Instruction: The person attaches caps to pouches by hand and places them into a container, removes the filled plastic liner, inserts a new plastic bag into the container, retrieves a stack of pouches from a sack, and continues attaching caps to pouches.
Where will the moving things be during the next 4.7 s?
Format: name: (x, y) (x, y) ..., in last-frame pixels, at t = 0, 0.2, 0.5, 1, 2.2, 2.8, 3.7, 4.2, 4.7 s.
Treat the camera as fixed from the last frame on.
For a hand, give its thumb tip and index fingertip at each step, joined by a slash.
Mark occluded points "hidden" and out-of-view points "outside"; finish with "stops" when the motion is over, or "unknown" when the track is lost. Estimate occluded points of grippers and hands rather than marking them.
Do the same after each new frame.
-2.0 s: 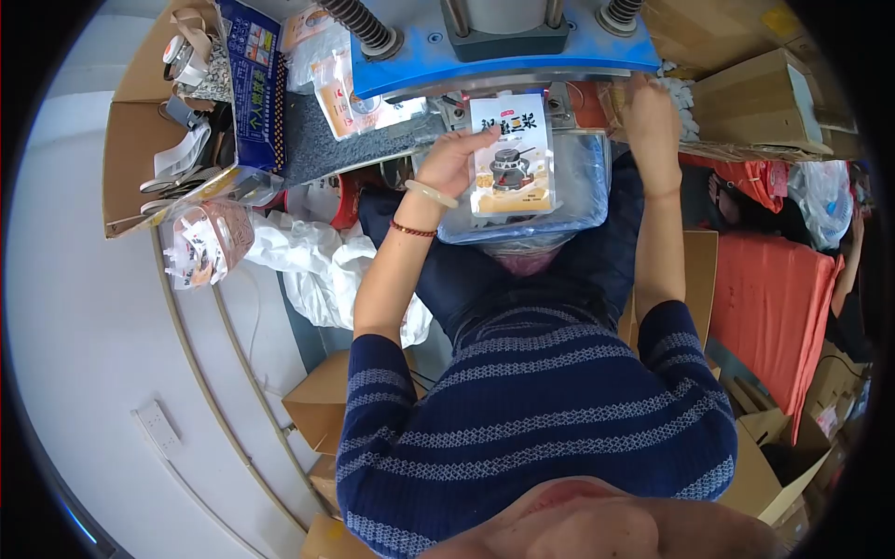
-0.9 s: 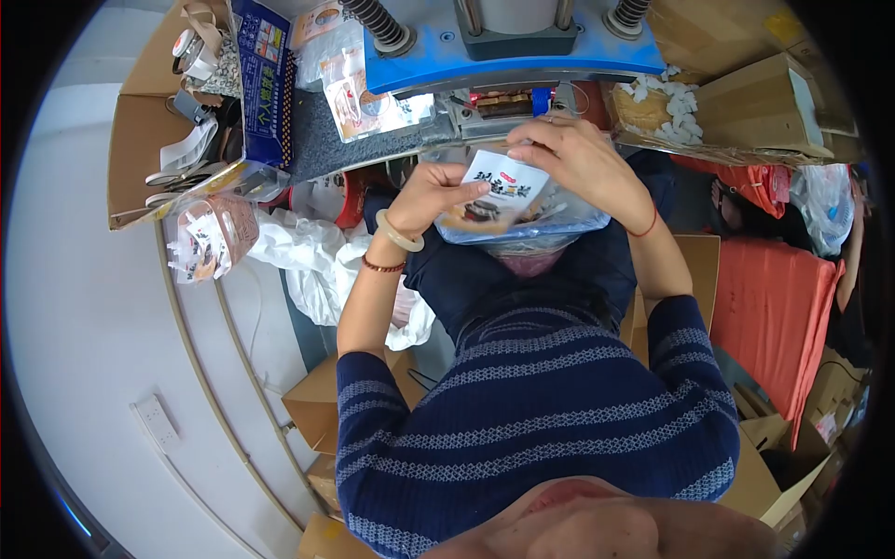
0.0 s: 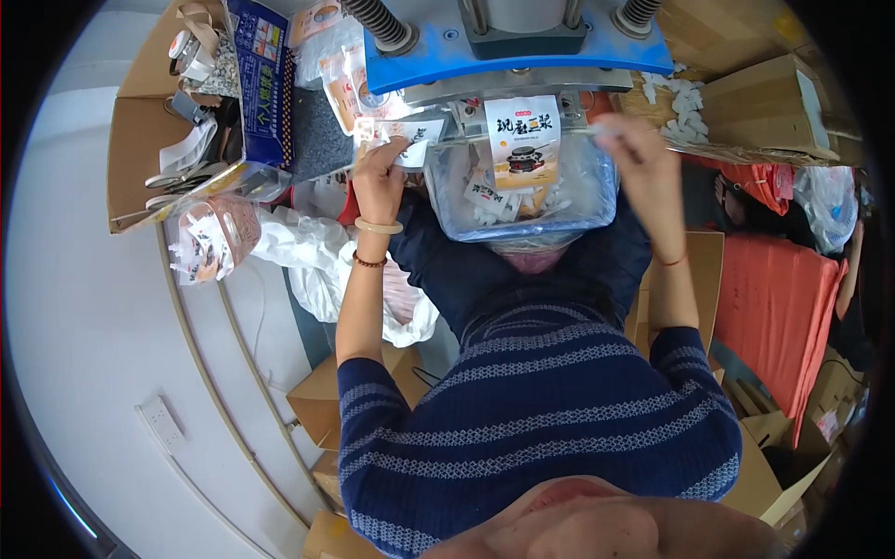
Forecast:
printed pouch: (399, 140) (453, 152) (499, 201) (522, 149) (499, 189) hidden hidden hidden hidden
printed pouch: hidden hidden hidden hidden (462, 163) (527, 150) (511, 163) hidden hidden
printed pouch: hidden hidden hidden hidden hidden hidden (462, 152) (511, 200) (525, 155)
white spout cap: (598, 130) (511, 159) (524, 155) hidden hidden hidden hidden hidden hidden
white spout cap: hidden hidden hidden hidden hidden hidden (488, 135) (540, 153) hidden
left hand: (398, 165)/(407, 144) (442, 169)/(447, 152) (495, 191)/(500, 188) (508, 135)/(519, 139) (450, 167)/(455, 152) (509, 128)/(519, 130) (449, 168)/(454, 149) (512, 190)/(517, 190) (510, 134)/(518, 138)
right hand: (607, 138)/(606, 122) (520, 174)/(516, 150) (530, 161)/(523, 137) (632, 82)/(629, 70) (520, 160)/(517, 140) (636, 100)/(640, 99) (505, 146)/(500, 124) (545, 164)/(545, 153) (658, 88)/(668, 80)

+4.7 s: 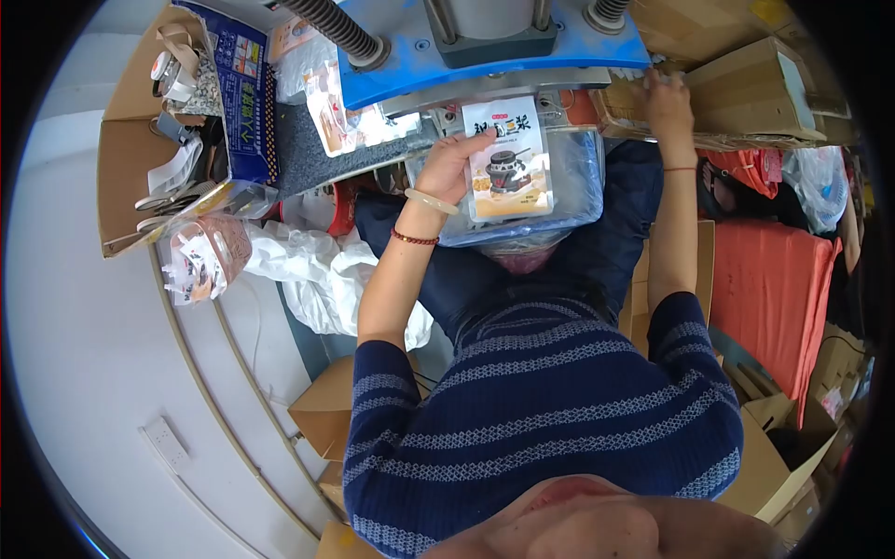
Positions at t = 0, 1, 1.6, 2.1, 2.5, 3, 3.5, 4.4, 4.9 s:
printed pouch: (506, 158) (491, 190) hidden hidden hidden hidden hidden hidden hidden
printed pouch: hidden (467, 158) (525, 257) (460, 157) (495, 171) (509, 162) hidden hidden hidden
left hand: (490, 138)/(499, 141) (458, 177)/(459, 165) (519, 243)/(523, 241) (454, 173)/(453, 160) (479, 178)/(482, 169) (487, 131)/(495, 131) (369, 189)/(375, 178) (316, 240)/(299, 227) (425, 163)/(393, 129)
right hand: (637, 81)/(648, 72) (502, 152)/(495, 128) (609, 105)/(610, 98) (586, 158)/(585, 131) (529, 152)/(522, 136) (567, 205)/(565, 195) (474, 250)/(473, 246) (501, 269)/(497, 263) (519, 238)/(515, 228)

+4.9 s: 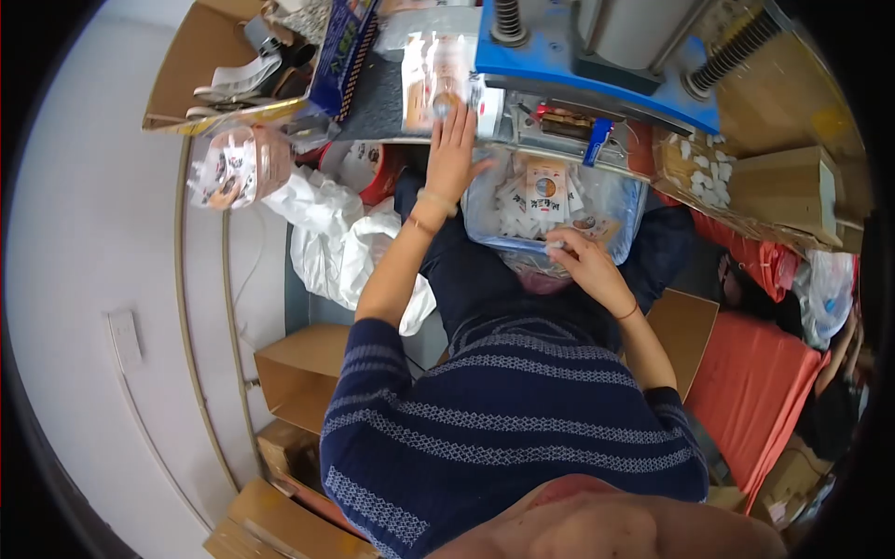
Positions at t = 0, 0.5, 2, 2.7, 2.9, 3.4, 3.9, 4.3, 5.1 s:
printed pouch: (459, 109) (497, 151) (569, 166) hidden hidden hidden hidden hidden hidden
printed pouch: hidden hidden (486, 117) (591, 170) (585, 179) (593, 150) (593, 150) hidden hidden
printed pouch: hidden hidden hidden (481, 105) (481, 105) (481, 112) (513, 153) (547, 206) (567, 166)
white spout cap: (554, 245) (569, 220) hidden hidden hidden hidden hidden hidden hidden
white spout cap: hidden hidden hidden (587, 159) (586, 140) hidden hidden hidden hidden
left hand: (493, 154)/(477, 113) (480, 166)/(492, 152) (456, 146)/(466, 128) (541, 195)/(543, 192) (557, 182)/(564, 182) (495, 131)/(477, 103) (500, 165)/(499, 153) (543, 203)/(547, 203) (462, 149)/(475, 130)
right hand: (557, 249)/(555, 238) (569, 222)/(569, 212) (702, 158)/(710, 150) (598, 160)/(593, 146) (611, 145)/(620, 132) (683, 149)/(686, 142) (577, 182)/(578, 163) (582, 168)/(587, 157) (689, 162)/(693, 150)

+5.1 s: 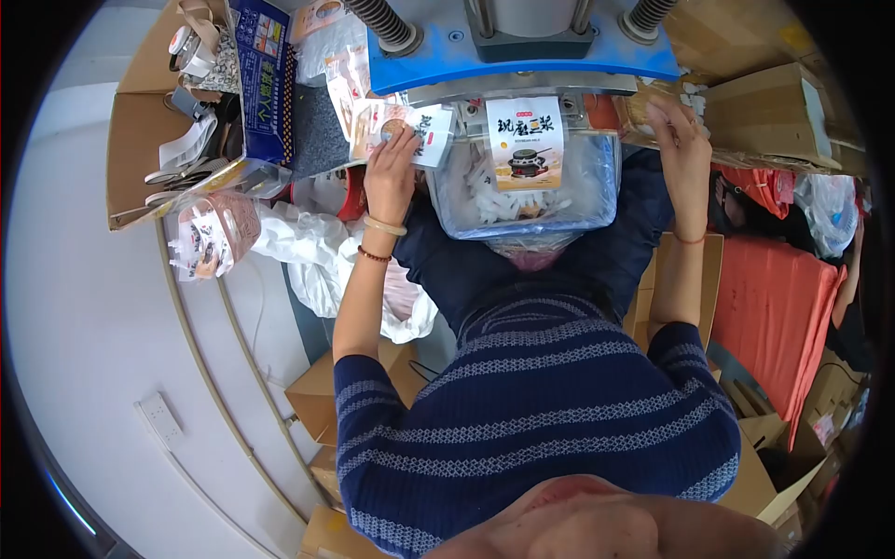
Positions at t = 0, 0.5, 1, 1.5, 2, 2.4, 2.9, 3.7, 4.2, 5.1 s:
printed pouch: (403, 133) (478, 160) (517, 191) (525, 155) (526, 142) hidden hidden hidden hidden hidden
printed pouch: hidden hidden hidden hidden (410, 137) (473, 160) (521, 193) (524, 143) hidden hidden
printed pouch: hidden hidden hidden hidden hidden hidden hidden (403, 135) (504, 190) (526, 147)
white spout cap: hidden (515, 145) (552, 145) hidden hidden hidden hidden hidden hidden hidden
white spout cap: hidden hidden hidden hidden (652, 89) (533, 164) (533, 122) hidden hidden hidden
white spout cap: hidden hidden hidden hidden hidden hidden hidden (607, 135) (534, 155) hidden
left hand: (411, 159)/(417, 136) (464, 176)/(467, 156) (519, 184)/(524, 177) (509, 128)/(515, 128) (414, 161)/(426, 132) (469, 173)/(465, 165) (516, 175)/(524, 168) (404, 155)/(411, 139) (491, 190)/(498, 182) (402, 163)/(406, 141)
right hand: (654, 112)/(656, 97) (519, 158)/(517, 133) (545, 154)/(547, 144) (652, 82)/(657, 70) (655, 94)/(655, 78) (541, 176)/(539, 154) (565, 122)/(569, 105) (606, 144)/(606, 124) (535, 164)/(535, 143) (668, 103)/(673, 98)

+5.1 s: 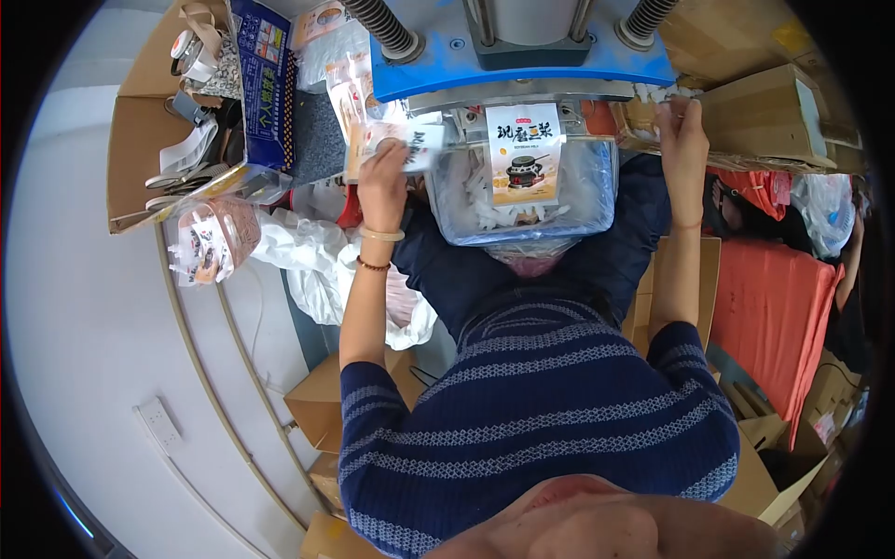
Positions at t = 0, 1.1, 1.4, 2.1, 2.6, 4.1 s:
printed pouch: (397, 148) (523, 158) (527, 160) hidden hidden hidden
printed pouch: hidden hidden (397, 125) (504, 186) (525, 160) hidden
white spout cap: hidden hidden (653, 93) (522, 162) hidden hidden
left hand: (402, 170)/(406, 148) (506, 146)/(515, 146) (433, 158)/(421, 129) (487, 201)/(489, 195) (495, 136)/(503, 141) (447, 120)/(448, 113)
right hand: (664, 108)/(669, 103) (633, 95)/(632, 83) (652, 98)/(663, 89) (531, 170)/(523, 149) (627, 84)/(628, 75) (634, 91)/(633, 77)

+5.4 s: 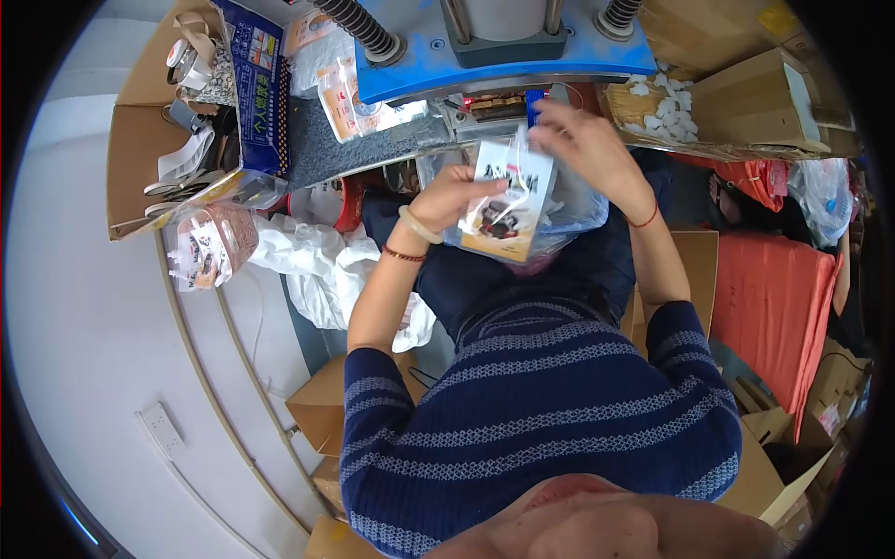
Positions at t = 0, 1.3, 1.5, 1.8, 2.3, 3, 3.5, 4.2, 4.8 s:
printed pouch: hidden (491, 195) (511, 183) (515, 151) (512, 145) hidden hidden hidden hidden
printed pouch: hidden hidden hidden hidden (413, 142) (511, 163) (514, 140) hidden hidden
printed pouch: hidden hidden hidden hidden hidden hidden (398, 135) (489, 203) (513, 158)
white spout cap: hidden (514, 152) (513, 113) hidden hidden hidden hidden hidden hidden
white spout cap: hidden hidden hidden hidden (531, 166) (503, 99) hidden hidden hidden
white spout cap: hidden hidden hidden hidden hidden hidden (631, 88) (510, 148) hidden
left hand: (501, 185)/(509, 182) (487, 194)/(491, 191) (499, 163)/(508, 162) (492, 144)/(496, 144) (407, 160)/(405, 149) (499, 145)/(507, 146) (416, 155)/(413, 131) (482, 191)/(491, 190) (426, 122)/(425, 116)
right hand: (541, 131)/(543, 121) (516, 164)/(513, 145) (569, 116)/(572, 102) (633, 90)/(635, 87) (533, 173)/(531, 156) (595, 108)/(599, 99) (635, 95)/(641, 90) (507, 161)/(510, 144) (616, 77)/(629, 61)

